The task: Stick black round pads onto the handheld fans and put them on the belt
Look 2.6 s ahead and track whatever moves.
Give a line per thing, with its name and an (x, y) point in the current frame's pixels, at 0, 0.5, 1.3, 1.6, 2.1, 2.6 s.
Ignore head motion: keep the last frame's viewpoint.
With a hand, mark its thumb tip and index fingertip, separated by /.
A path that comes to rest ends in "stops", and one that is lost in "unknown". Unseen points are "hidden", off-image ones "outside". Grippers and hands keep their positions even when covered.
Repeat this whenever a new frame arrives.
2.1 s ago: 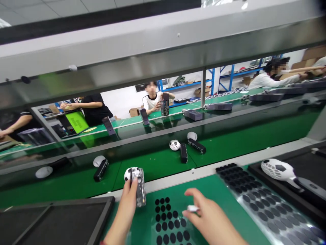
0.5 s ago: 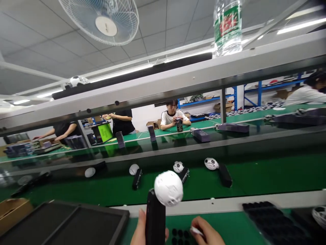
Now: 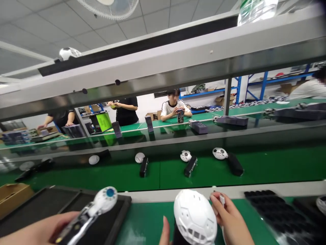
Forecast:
handheld fan with white soccer-ball head: (173, 208) (183, 218) (184, 222) (183, 223) (182, 225) (185, 228)
white USB charging cable: (222, 200) (204, 213) (194, 229) (199, 243) (204, 228) (197, 233)
black round pad: hidden (193, 214) (186, 229) (185, 227) hidden hidden
right hand: (211, 195)/(212, 197) (197, 214)/(193, 210) (194, 228)/(189, 235) (199, 240)/(184, 229) (207, 220)/(206, 237) (198, 229)/(204, 243)

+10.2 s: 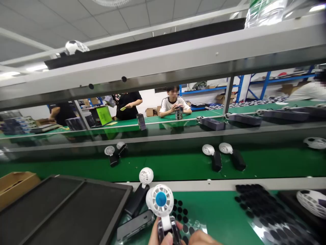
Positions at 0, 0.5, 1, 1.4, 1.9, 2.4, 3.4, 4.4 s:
handheld fan with white head and blue center: hidden hidden (173, 218) (176, 211) (180, 212) (180, 212) (180, 214) (168, 206)
white USB charging cable: hidden (190, 210) (191, 204) (197, 202) (194, 222) (192, 225) (199, 208) (206, 198)
black round pad: hidden hidden hidden (191, 208) (182, 221) (181, 223) hidden hidden

